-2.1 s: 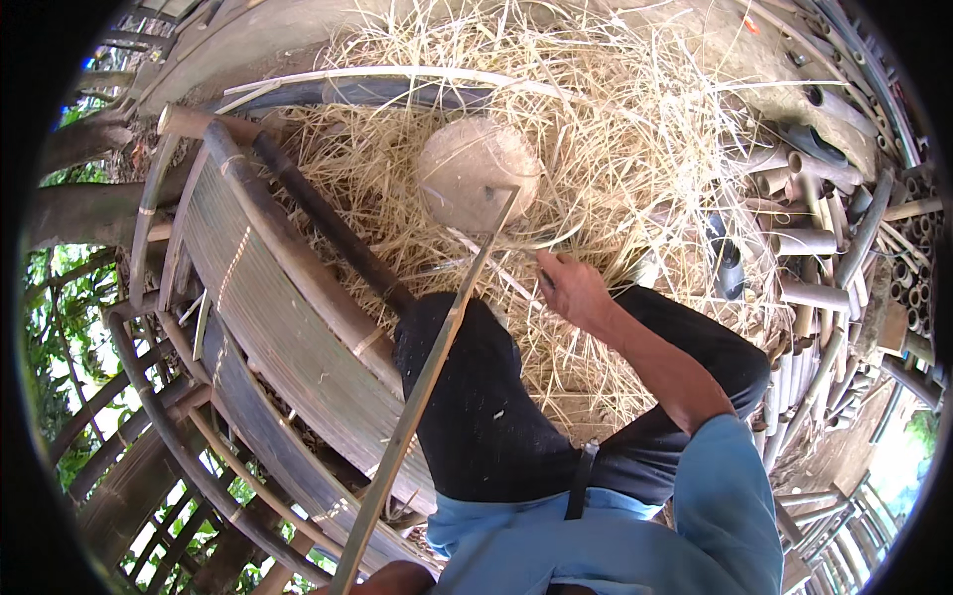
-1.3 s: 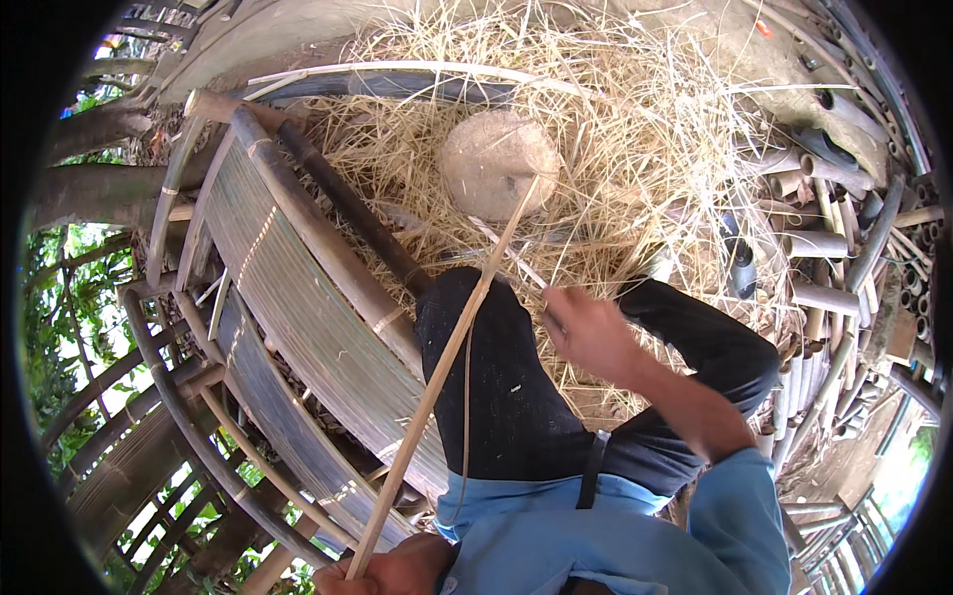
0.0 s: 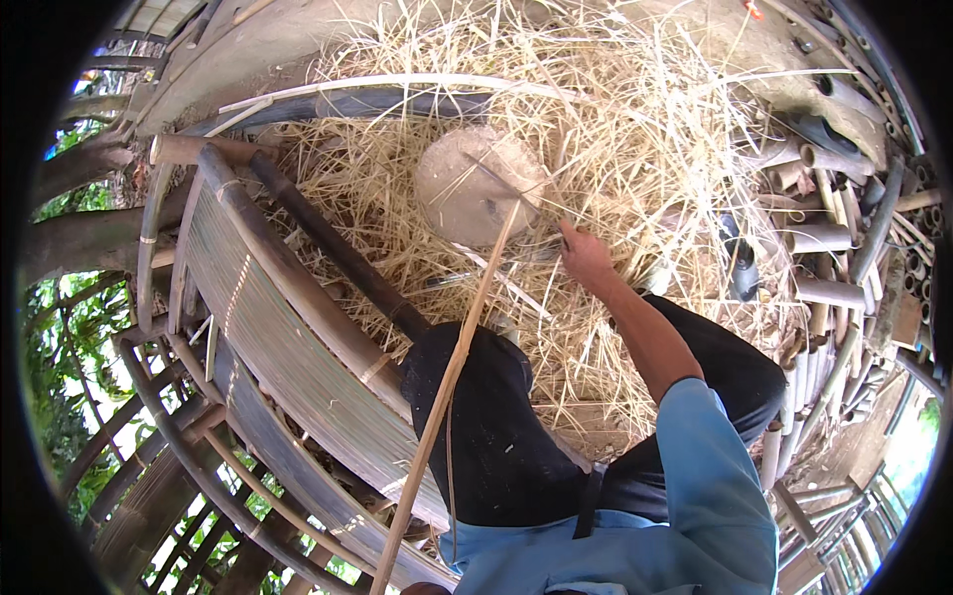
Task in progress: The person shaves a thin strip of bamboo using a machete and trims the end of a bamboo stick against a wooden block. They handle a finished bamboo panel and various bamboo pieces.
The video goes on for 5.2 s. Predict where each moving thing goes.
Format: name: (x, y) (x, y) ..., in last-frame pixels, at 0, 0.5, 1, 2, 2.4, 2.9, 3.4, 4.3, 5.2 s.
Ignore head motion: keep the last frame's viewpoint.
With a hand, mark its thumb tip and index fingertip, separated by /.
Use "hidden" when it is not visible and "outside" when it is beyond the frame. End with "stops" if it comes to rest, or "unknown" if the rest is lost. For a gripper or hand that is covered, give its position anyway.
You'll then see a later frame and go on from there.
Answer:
machete: (515, 190) (507, 286) (423, 331) (518, 189) (518, 167) (590, 170) (639, 234) (781, 160) (684, 188)
long thin bamboo strip: (448, 381) (438, 426) (434, 442) (450, 365) (292, 443) (219, 387) (197, 416) (146, 413) (277, 415)
left hand: outside outside outside outside (186, 560)/(187, 553) (198, 476)/(188, 451) (361, 420)/(372, 407) (229, 484)/(205, 432) (250, 380)/(249, 369)
right hand: (561, 244)/(560, 227) (546, 327)/(551, 309) (529, 393)/(529, 379) (554, 242)/(560, 233) (544, 245)/(564, 216) (556, 303)/(591, 275) (556, 362)/(610, 341) (688, 301)/(734, 265) (636, 274)/(659, 264)

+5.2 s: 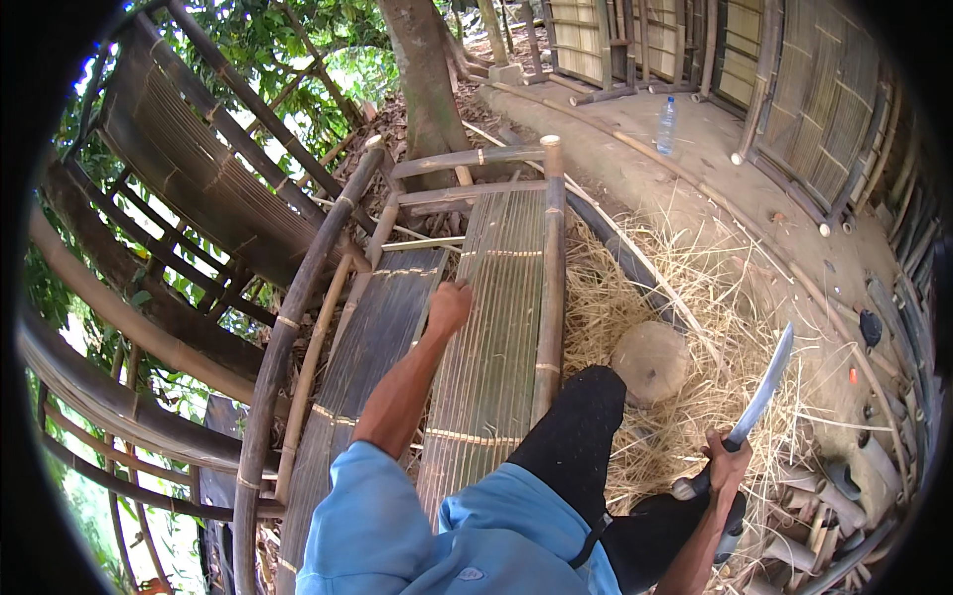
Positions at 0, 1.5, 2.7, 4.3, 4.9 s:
machete: (756, 402) (703, 385) (681, 412) (631, 393) (617, 378)
long thin bamboo strip: (448, 320) (439, 348) (439, 348) hidden hidden
long bamboo strip with a knot: hidden (425, 310) (396, 411) (493, 351) (551, 363)
left hand: (465, 288)/(465, 284) (436, 310)/(434, 310) (385, 481)/(378, 459) (152, 257)/(175, 290) (373, 352)/(436, 361)
right hand: (713, 430)/(722, 437) (668, 419)/(678, 424) (651, 435)/(656, 439) (618, 448)/(636, 428) (611, 433)/(630, 414)

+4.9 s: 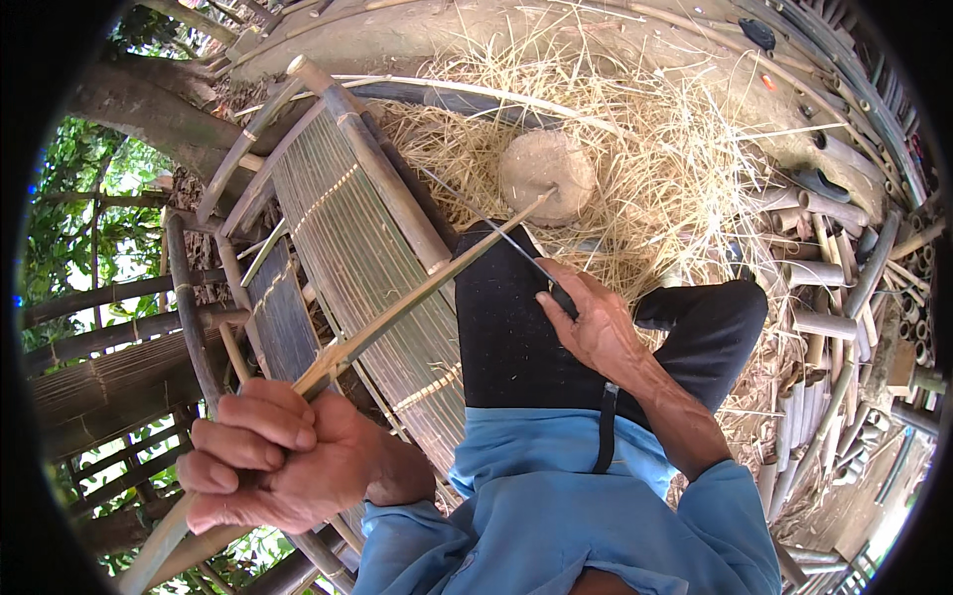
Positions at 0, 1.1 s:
machete: (503, 237) (502, 215)
long bamboo strip with a knot: (365, 336) (397, 304)
left hand: (192, 530)/(233, 481) (150, 494)/(185, 474)
right hand: (543, 299)/(548, 265) (544, 260)/(546, 248)

